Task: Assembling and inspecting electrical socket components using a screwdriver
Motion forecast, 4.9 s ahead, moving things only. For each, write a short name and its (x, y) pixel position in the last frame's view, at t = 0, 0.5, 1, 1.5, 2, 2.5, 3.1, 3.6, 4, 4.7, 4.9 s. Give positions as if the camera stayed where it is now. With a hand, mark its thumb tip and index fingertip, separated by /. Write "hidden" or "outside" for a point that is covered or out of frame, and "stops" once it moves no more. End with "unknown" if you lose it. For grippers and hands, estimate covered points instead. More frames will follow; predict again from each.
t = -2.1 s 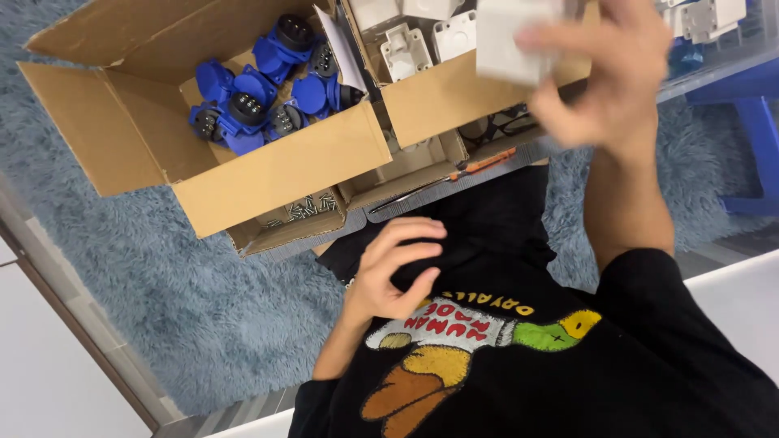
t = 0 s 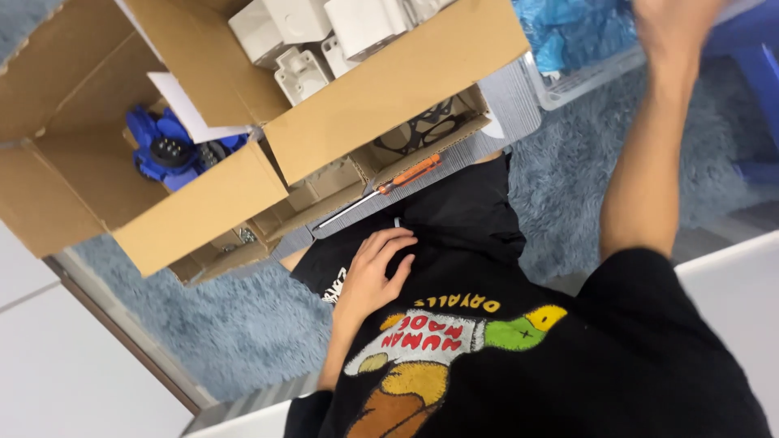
white socket with blue cover: hidden (518, 183) (354, 302) (332, 313) (340, 311) (343, 288) (340, 284) (337, 278) (335, 279) (374, 249) (363, 291)
left hand: (412, 256)/(418, 241) (395, 274)/(396, 259) (369, 328)/(366, 313) (356, 328)/(336, 317) (346, 338)/(343, 324) (346, 310)/(347, 309) (347, 307)/(339, 301) (340, 302)/(338, 295) (357, 302)/(335, 286) (300, 263)/(285, 270) (336, 319)/(333, 274)

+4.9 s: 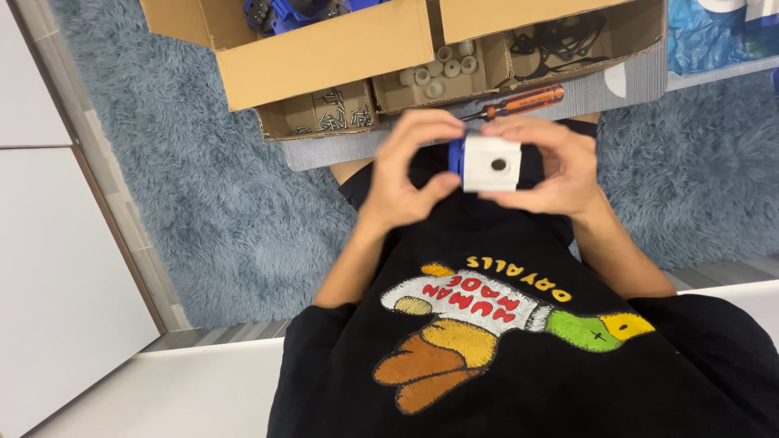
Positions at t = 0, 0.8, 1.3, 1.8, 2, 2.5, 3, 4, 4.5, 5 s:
white socket with blue cover: (484, 163) (419, 181) (388, 154) (375, 143) (377, 145) (381, 143) (380, 138) stops
orange-handled screwdriver: (491, 112) (488, 112) (543, 132) (558, 156) (553, 151) (551, 153) (542, 145) stops
left hand: (457, 176)/(461, 135) (406, 196)/(423, 146) (379, 181)/(365, 132) (397, 178)/(338, 130) (405, 179)/(358, 125) (424, 166)/(367, 125) (422, 158)/(365, 114) stops
right hand: (481, 192)/(505, 135) (509, 117)/(506, 100) (581, 136)/(594, 115) (648, 150)/(652, 128) (647, 149)/(656, 127) (643, 154)/(638, 127) (605, 161)/(624, 134) (602, 144)/(622, 118) (611, 140)/(622, 117) (609, 137)/(612, 115)

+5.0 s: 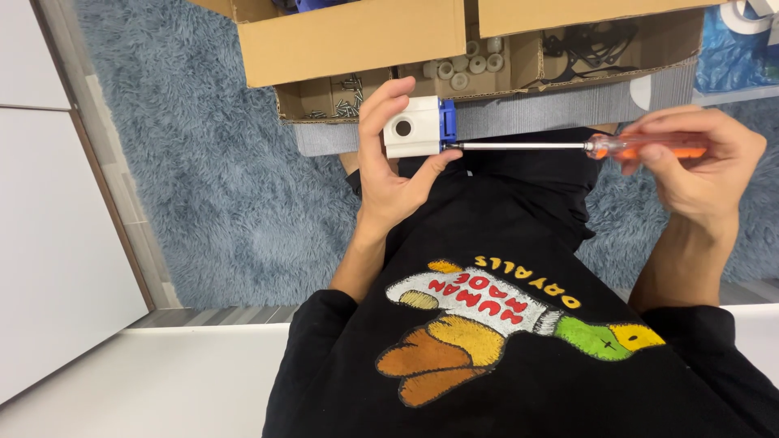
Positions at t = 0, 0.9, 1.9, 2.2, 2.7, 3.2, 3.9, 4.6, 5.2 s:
white socket with blue cover: (419, 127) (420, 126) (420, 127) (421, 128) (422, 131) (415, 133) (409, 143) (443, 131) (443, 124)
orange-handled screwdriver: (587, 146) (588, 145) (592, 144) (595, 145) (594, 145) (585, 153) (604, 146) (607, 136) (588, 137)
left hand: (456, 148)/(406, 101) (459, 148)/(406, 100) (459, 149)/(407, 104) (458, 148)/(407, 106) (445, 152)/(406, 106) (437, 152)/(398, 106) (438, 162)/(394, 127) (458, 148)/(437, 124) (447, 146)/(447, 138)
right hand: (641, 148)/(645, 127) (652, 128)/(640, 121) (644, 153)/(646, 121) (646, 153)/(662, 126) (655, 145)/(663, 120) (638, 156)/(637, 135) (654, 160)/(676, 137) (658, 147)/(679, 126) (635, 147)/(655, 126)

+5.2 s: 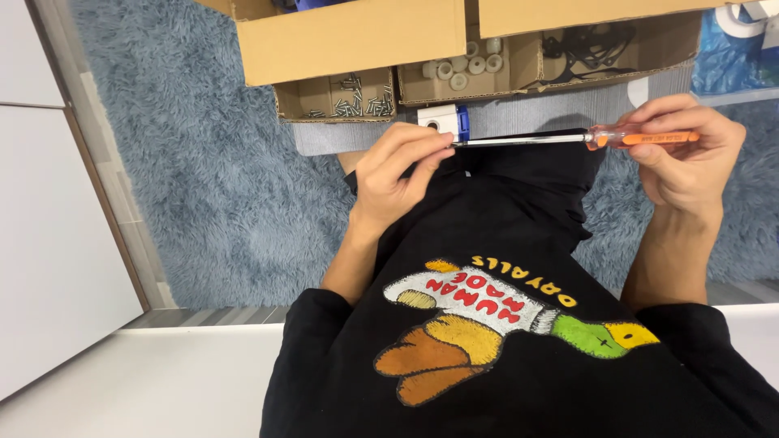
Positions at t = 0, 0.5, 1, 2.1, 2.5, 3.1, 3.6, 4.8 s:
orange-handled screwdriver: (585, 139) (602, 131) (598, 135) (585, 131) (579, 133) (572, 136) (572, 138) (575, 129)
left hand: (447, 146)/(447, 139) (369, 104)/(347, 116) (452, 147)/(445, 111) (466, 144)/(458, 127) (476, 142)/(469, 121) stops
right hand: (632, 149)/(652, 128) (649, 144)/(668, 124) (663, 132)/(669, 121) (640, 127)/(645, 120) (633, 127)/(636, 119) (607, 153)/(625, 134) (614, 136)/(615, 126) (614, 124)/(615, 118)

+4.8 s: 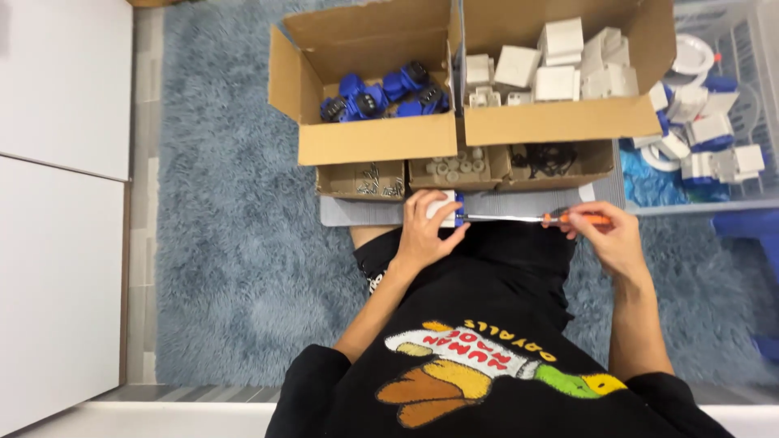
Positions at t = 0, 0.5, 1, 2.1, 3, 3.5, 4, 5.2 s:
orange-handled screwdriver: (543, 219) (543, 221) (540, 220) (543, 223) (549, 227) (558, 228) (573, 216) (566, 226)
left hand: (467, 223)/(458, 204) (469, 225)/(458, 206) (458, 219)/(458, 205) (454, 219)/(458, 206) (458, 222)/(459, 209) (457, 214)/(459, 209) (385, 186)/(374, 191) (448, 218)/(453, 215)
right hand: (571, 217)/(572, 213) (572, 214)/(566, 215) (572, 213)/(565, 214) (576, 215)/(568, 215) (578, 235)/(586, 225) (588, 240)/(599, 231) (615, 236)/(620, 222) (610, 225)/(611, 218)

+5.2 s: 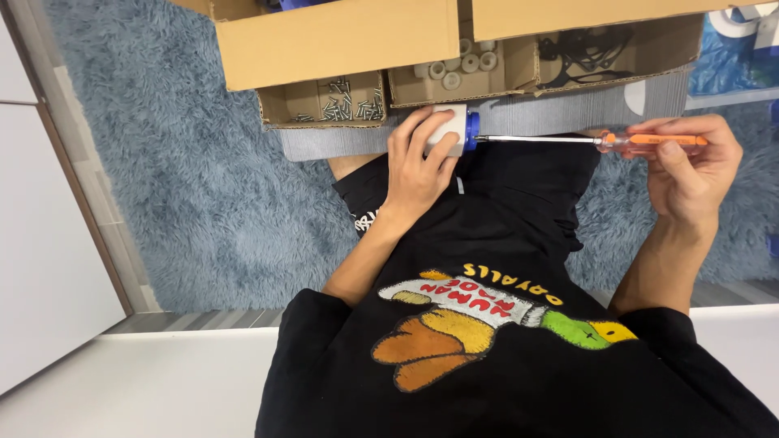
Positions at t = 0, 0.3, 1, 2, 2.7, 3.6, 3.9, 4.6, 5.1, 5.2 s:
orange-handled screwdriver: (599, 141) (599, 142) (591, 146) (579, 151) stops
left hand: (445, 141)/(453, 139) (474, 146)/(457, 142) (472, 149)/(474, 133) stops
right hand: (662, 141)/(664, 129) (659, 142)/(663, 132) (650, 145)/(655, 132) (626, 130)/(617, 135) (629, 136)/(625, 128) (622, 150)/(627, 130) (622, 141)/(624, 131) (621, 152)/(633, 132) (623, 138)/(621, 131) (623, 145)/(627, 131)

